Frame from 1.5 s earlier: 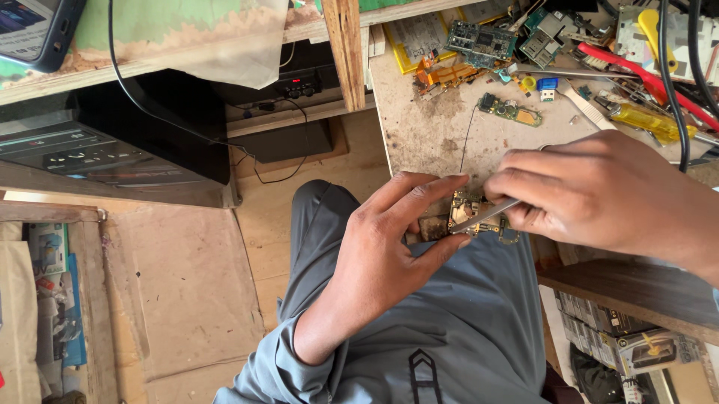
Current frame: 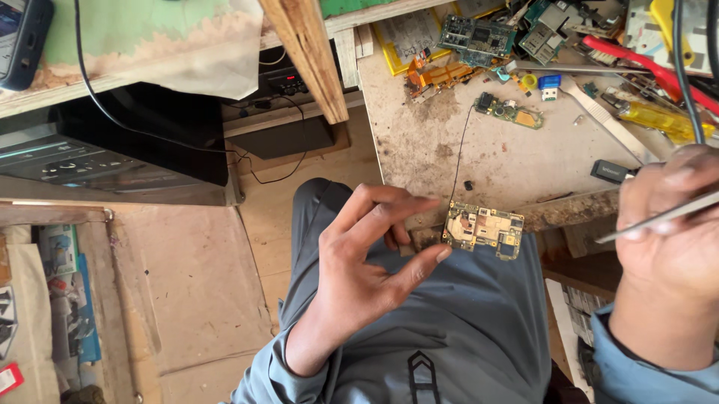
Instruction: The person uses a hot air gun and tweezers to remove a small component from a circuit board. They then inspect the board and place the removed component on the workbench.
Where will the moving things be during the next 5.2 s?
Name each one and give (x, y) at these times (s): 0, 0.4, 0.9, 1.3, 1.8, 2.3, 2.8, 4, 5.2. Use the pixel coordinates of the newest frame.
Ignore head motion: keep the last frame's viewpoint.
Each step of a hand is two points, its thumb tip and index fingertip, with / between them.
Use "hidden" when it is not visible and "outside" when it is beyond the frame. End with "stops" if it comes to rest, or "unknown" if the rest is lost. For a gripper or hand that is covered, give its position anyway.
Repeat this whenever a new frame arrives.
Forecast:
phone motherboard with orange patch: (483, 229) (483, 236) (483, 240) (486, 238) (485, 239) (486, 236) (487, 236) (484, 235) (563, 231)
small narrow green circuit board with wire: (509, 111) (509, 111) (509, 111) (509, 111) (509, 111) (509, 111) (509, 111) (509, 111) (517, 130)
pointed steel tweezers: (668, 214) (604, 236) (591, 260) (581, 254) (584, 256) (600, 262) (633, 235) (557, 245) (707, 226)
left hand: (444, 252)/(434, 201) (442, 259)/(426, 231) (444, 253)/(433, 228) (441, 247)/(435, 229) (441, 247)/(432, 230) (439, 247)/(434, 230) (434, 246)/(431, 229) (431, 247)/(429, 231) (458, 176)/(489, 143)
right hand: outside/(676, 211) (590, 237)/(593, 223) (560, 248)/(568, 235) (557, 249)/(566, 239) (565, 249)/(574, 240) (587, 263)/(598, 257) (680, 277)/(642, 247) (499, 256)/(512, 228) (640, 231)/(641, 224)

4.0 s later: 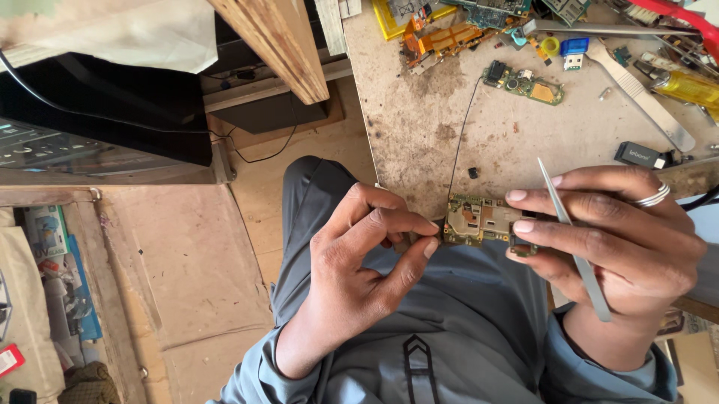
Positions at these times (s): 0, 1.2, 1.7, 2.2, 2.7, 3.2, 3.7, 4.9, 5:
phone motherboard with orange patch: (489, 222) (582, 220) (619, 121) (622, 136) (516, 134) (524, 150) stops
small narrow green circuit board with wire: (524, 84) (529, 106) (522, 113) (494, 235) (450, 240) (446, 239) (437, 218) stops
pointed steel tweezers: (574, 239) outside outside outside (632, 170) (633, 174) (690, 158) (573, 106) (581, 108)
left hand: (431, 242)/(428, 225) (462, 163)/(499, 125) (491, 136)/(495, 119) (473, 198)/(482, 168) (429, 214)/(419, 136) (425, 201)/(425, 165) (419, 179)/(417, 138) (379, 181)/(377, 159) (379, 182)/(384, 164)
right hand: (507, 251)/(522, 219) (675, 225)/(677, 216) outside/(718, 115) outside (559, 147)/(578, 134) (570, 137)/(591, 137) (658, 128)/(650, 106) (604, 152)/(629, 156) (607, 154)/(633, 157)

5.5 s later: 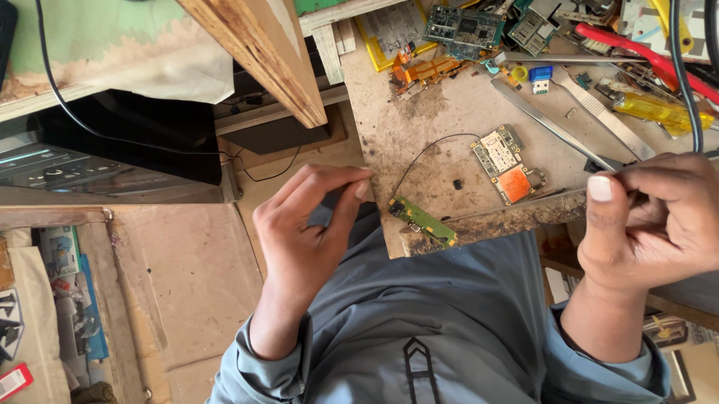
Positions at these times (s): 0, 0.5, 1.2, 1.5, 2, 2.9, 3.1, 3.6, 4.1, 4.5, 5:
tiny silver metal shield piece: (370, 175) hidden hidden hidden hidden (397, 123) stops
left hand: (360, 182)/(361, 171) (394, 154)/(406, 137) (407, 128)/(413, 112) (406, 131)/(407, 119) (386, 128)/(407, 108) (568, 331)/(560, 323) (528, 339)/(539, 329) (515, 307)/(537, 307) (515, 307)/(527, 314) (514, 336)/(533, 337) (538, 375)/(552, 323)
right hand: (600, 181)/(620, 180) (604, 188)/(624, 191) (594, 183)/(612, 191) (586, 194)/(606, 196) (584, 196)/(603, 197) outside outside outside outside (619, 363)/(596, 332) (676, 329)/(656, 301)

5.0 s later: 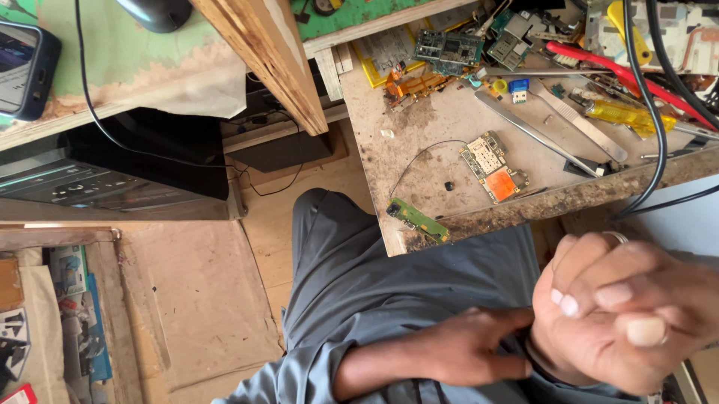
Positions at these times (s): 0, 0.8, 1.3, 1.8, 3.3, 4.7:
phone motherboard with orange patch: (492, 167) (492, 167) (492, 167) (492, 167) (492, 167) (503, 180)
small narrow green circuit board with wire: (418, 220) (418, 220) (418, 220) (418, 220) (418, 220) (407, 209)
left hand: (533, 374)/(546, 325) (522, 330)/(528, 323) (520, 331)/(524, 320) (511, 350)/(517, 328) (464, 349)/(449, 338) (407, 241)/(388, 184)
right hand: (650, 319)/(633, 295) (599, 299)/(583, 275) (553, 303)/(550, 276) (538, 274)/(541, 258) (505, 178)/(525, 161) (503, 166)/(514, 139)

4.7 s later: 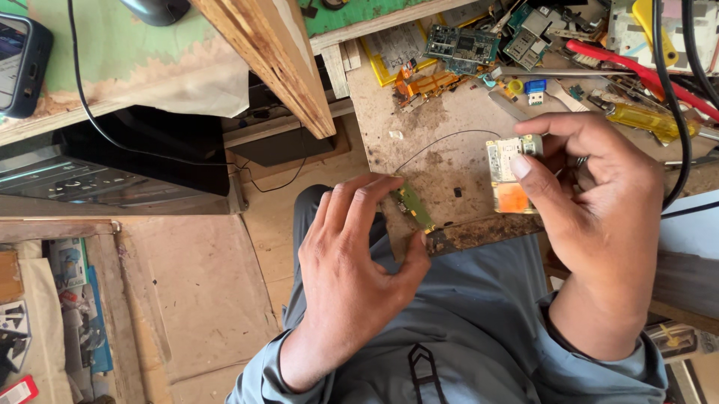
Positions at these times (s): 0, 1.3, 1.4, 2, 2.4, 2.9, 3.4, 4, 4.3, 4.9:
phone motherboard with orange patch: (513, 174) (518, 210) (517, 209) (507, 212) stops
small narrow green circuit board with wire: (412, 205) (401, 189) (400, 188) (396, 179) stops
left hand: (413, 239)/(392, 180) (409, 206)/(394, 155) (411, 211)/(392, 155) (400, 213)/(372, 154) (354, 280)/(348, 273) (382, 311)/(385, 306) (303, 356)/(297, 345) (408, 234)/(405, 220) (425, 214)/(421, 204) (433, 206)/(428, 200)
right hand: (514, 159)/(526, 130) (502, 227)/(526, 152) (502, 252)/(526, 157) (484, 264)/(531, 162) (483, 275)/(536, 155) (485, 265)/(572, 151) (490, 254)/(579, 149) (498, 256)/(575, 145) (497, 244)/(566, 137) (466, 255)/(466, 213)

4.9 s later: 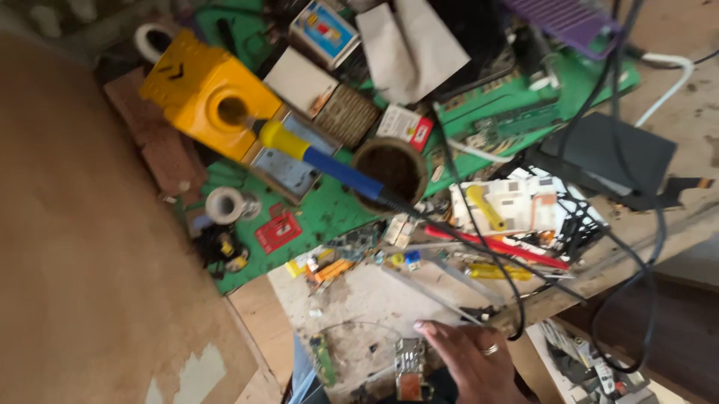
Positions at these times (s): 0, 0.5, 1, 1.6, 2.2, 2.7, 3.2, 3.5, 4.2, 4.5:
left hand: (417, 275)/(412, 268) (426, 285)/(420, 280) (454, 363)/(451, 335) outside outside (398, 389)/(385, 390) (388, 386)/(383, 385) (387, 391)/(383, 396) (397, 401)/outside outside
right hand: (437, 369)/(431, 327) (400, 371)/(435, 229) (410, 324)/(429, 232) (431, 395)/(440, 322) (435, 387)/(436, 322) outside/(433, 316) outside/(434, 322) (444, 400)/(441, 330) (455, 349)/(445, 328) (466, 350)/(447, 331)

